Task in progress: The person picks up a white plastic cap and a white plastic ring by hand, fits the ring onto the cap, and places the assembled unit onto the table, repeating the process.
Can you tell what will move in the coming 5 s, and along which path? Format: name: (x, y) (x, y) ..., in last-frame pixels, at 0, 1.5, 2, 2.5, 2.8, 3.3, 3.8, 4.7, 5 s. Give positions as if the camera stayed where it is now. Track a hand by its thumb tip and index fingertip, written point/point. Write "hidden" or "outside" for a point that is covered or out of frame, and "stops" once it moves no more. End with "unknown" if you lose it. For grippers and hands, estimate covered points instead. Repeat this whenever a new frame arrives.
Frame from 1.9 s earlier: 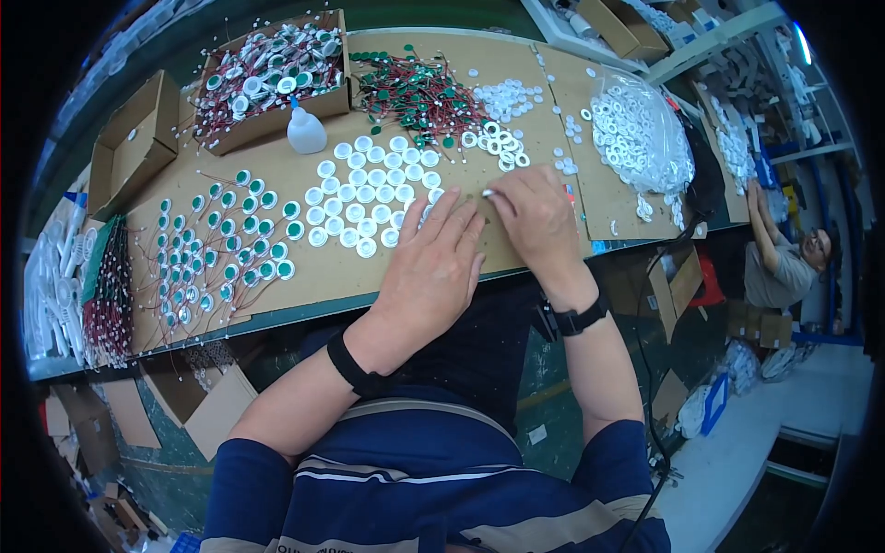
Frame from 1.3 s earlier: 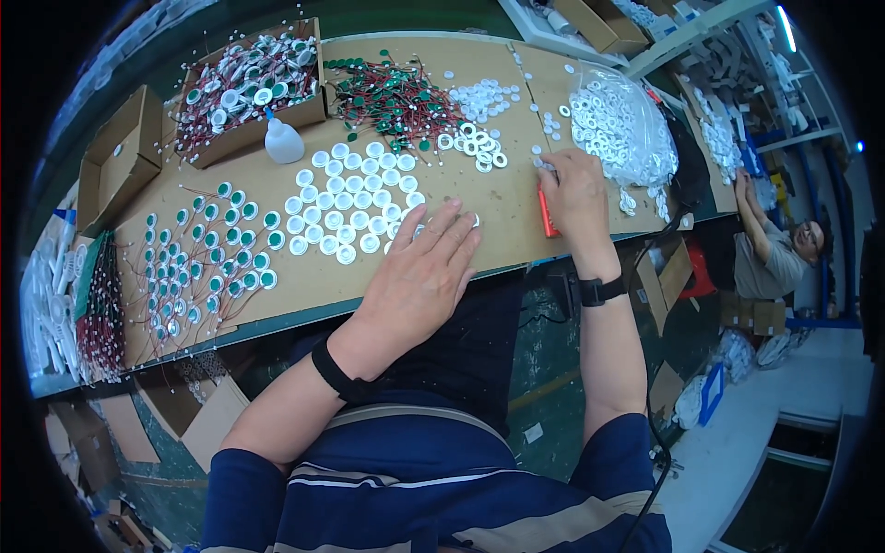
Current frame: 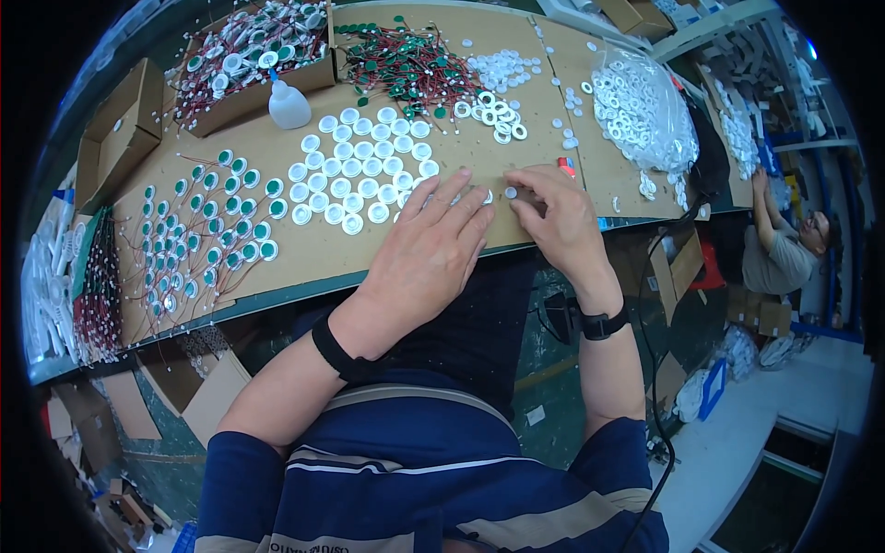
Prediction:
small white plastic cap: (510, 192) (485, 197) (485, 194) (482, 196) (471, 201) hidden hidden hidden hidden
white plastic ring: hidden hidden hidden hidden hidden hidden hidden (514, 174) (489, 200)
left hand: (478, 243)/(486, 211) (468, 237)/(477, 213) (468, 236)/(478, 212) (468, 237)/(475, 214) (466, 236)/(473, 210) (469, 234)/(474, 191) unknown
right hand: (517, 201)/(510, 175) (488, 202)/(488, 185) (488, 202)/(491, 189) (491, 202)/(491, 190) (481, 198)/(475, 185) (504, 153)/(505, 139) (499, 154)/(507, 149) (510, 173)/(516, 142) (495, 197)/(498, 168)

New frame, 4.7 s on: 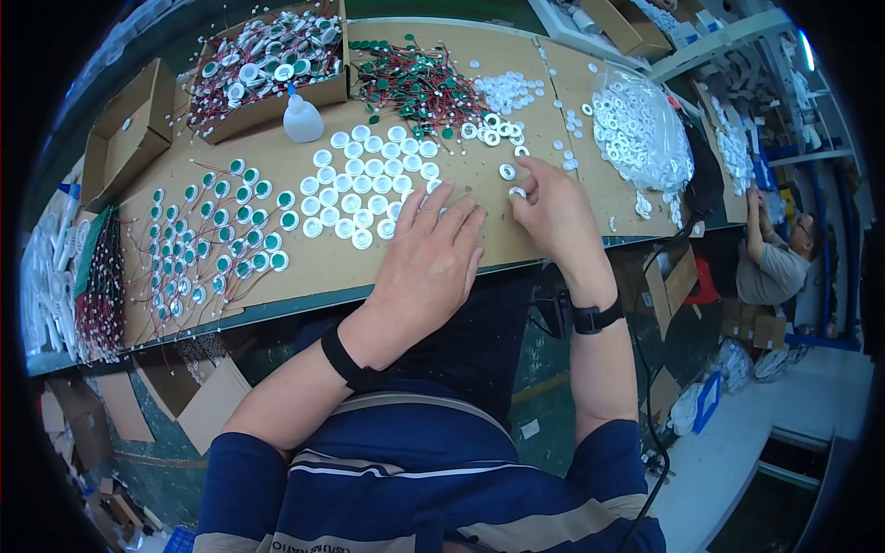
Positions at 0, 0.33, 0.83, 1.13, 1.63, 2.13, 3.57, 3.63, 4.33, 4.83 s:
white plastic ring: (517, 194) (493, 218) (498, 216) (498, 216) (498, 216) (498, 216) (495, 224) (495, 224) (495, 222) hidden
small white plastic cap: hidden hidden (567, 156) (546, 187) (522, 218) (519, 224) (499, 223) (499, 223) (495, 223) hidden
right hand: (514, 193)/(521, 163) (499, 216)/(503, 188) (566, 167)/(572, 159) (545, 192)/(550, 177) (520, 222)/(522, 206) (517, 230)/(520, 213) (506, 227)/(499, 212) (505, 227)/(498, 212) (504, 226)/(498, 212) (520, 184)/(517, 171)

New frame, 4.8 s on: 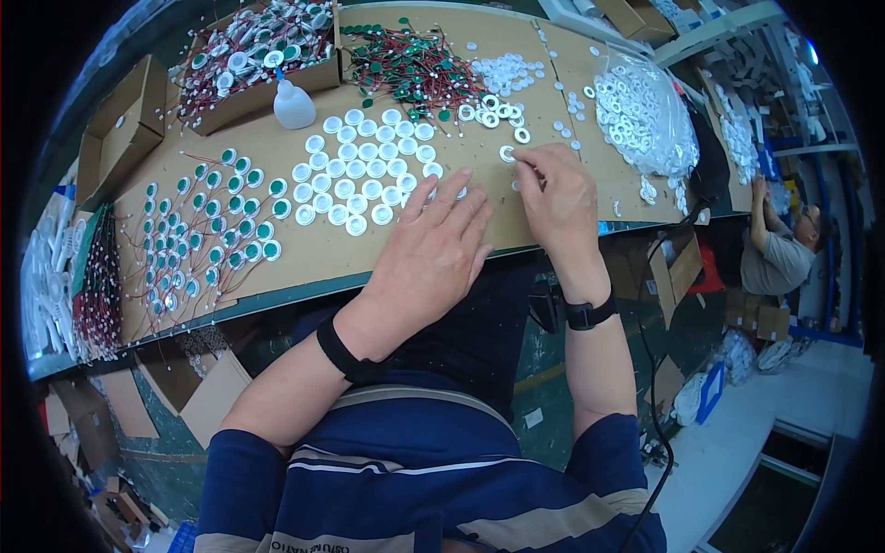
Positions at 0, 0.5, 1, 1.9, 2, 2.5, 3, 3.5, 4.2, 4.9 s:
white plastic ring: (507, 153) (483, 184) (488, 187) (490, 188) (489, 188) (487, 188) (489, 195) (489, 195) (484, 189) hidden
small white plastic cap: (516, 185) (517, 185) (517, 184) (498, 184) (498, 183) (492, 187) (494, 194) (490, 195) (484, 189) hidden
right hand: (519, 167)/(516, 153) (497, 196)/(492, 184) (523, 193)/(523, 177) (504, 191)/(500, 174) (503, 191)/(500, 175) (500, 190)/(497, 177) (502, 201)/(497, 184) (499, 200)/(494, 187) (497, 191)/(493, 179) (520, 151)/(521, 142)

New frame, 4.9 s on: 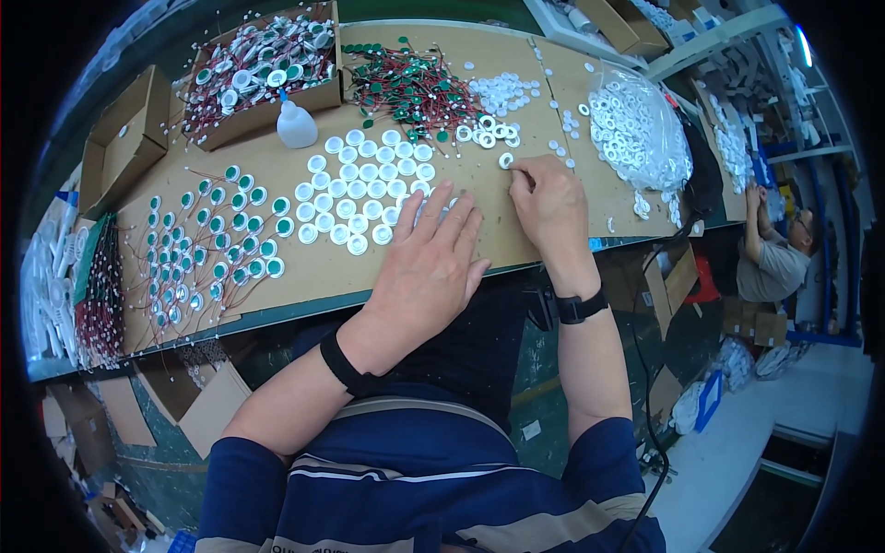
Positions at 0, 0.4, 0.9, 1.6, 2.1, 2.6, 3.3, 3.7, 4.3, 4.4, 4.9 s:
white plastic ring: (506, 160) (501, 168) (489, 205) (489, 205) (489, 205) (489, 205) (485, 211) (486, 215) (485, 219) (484, 221) hidden
small white plastic cap: hidden hidden hidden (545, 185) (507, 215) (506, 205) (489, 211) (490, 214) (485, 219) (484, 221) hidden
right hand: (515, 171)/(516, 162) (501, 170)/(502, 154) (539, 181)/(543, 170) (550, 191)/(548, 176) (513, 221)/(505, 202) (508, 213)/(511, 198) (494, 213)/(494, 199) (493, 222)/(491, 207) (494, 226)/(489, 210) (494, 228)/(488, 211) (491, 175)/(486, 160)

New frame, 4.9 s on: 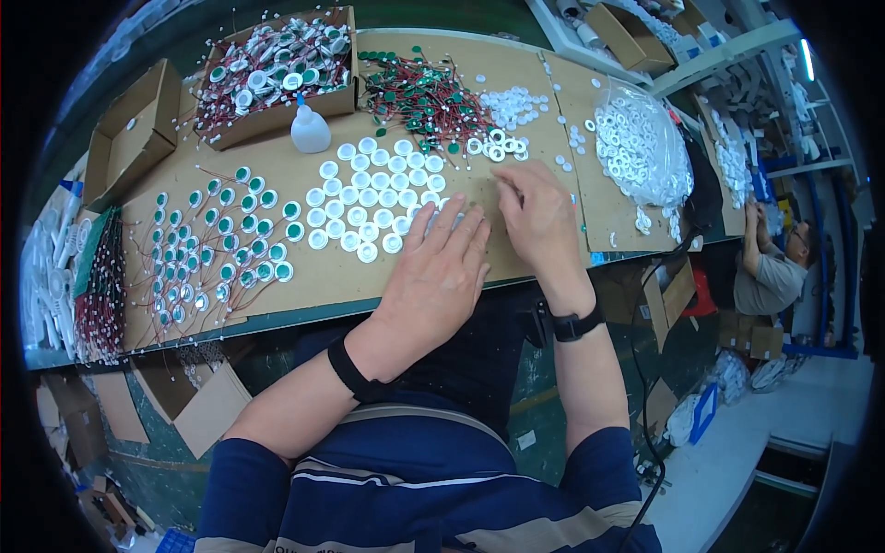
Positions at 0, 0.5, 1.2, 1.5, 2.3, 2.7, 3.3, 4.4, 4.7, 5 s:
white plastic ring: hidden hidden (526, 197) (517, 218) (519, 217) (507, 225) (493, 234) (496, 235) (494, 235) (488, 244)
small white plastic cap: hidden hidden hidden hidden (543, 188) (511, 224) (498, 233) (496, 234) (494, 234) (491, 244)
white plastic ring: (496, 153) (484, 168) (488, 182) stops
right hand: (500, 188)/(495, 173) (495, 177)/(491, 161) (531, 199)/(531, 185) (529, 205)/(525, 189) (548, 197)/(546, 184) (517, 225)/(514, 210) (500, 239)/(503, 226) (500, 241)/(502, 231) (502, 243)/(501, 229) (497, 249)/(491, 232)

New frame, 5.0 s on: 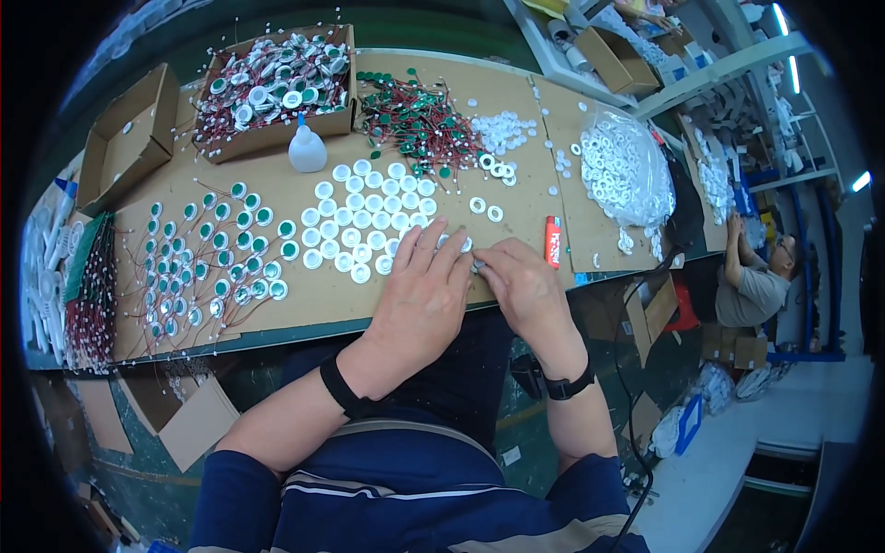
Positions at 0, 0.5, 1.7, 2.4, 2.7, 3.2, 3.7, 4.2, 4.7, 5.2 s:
white plastic ring: (495, 213) (495, 213) (495, 213) (495, 213) (492, 221) (488, 238) (488, 238) (483, 243) (482, 249) (482, 250)
small white plastic cap: hidden (553, 189) (553, 189) (553, 189) (553, 189) (553, 189) (525, 217) (489, 242) (483, 251) (482, 252)
right hand: (484, 269)/(479, 253) (489, 268)/(490, 251) (481, 273)/(480, 256) (485, 232)/(483, 214) (501, 230)/(496, 214) (557, 194)/(560, 187) (530, 222)/(523, 212) (494, 245)/(487, 231) (490, 253)/(483, 238) (491, 254)/(484, 236)

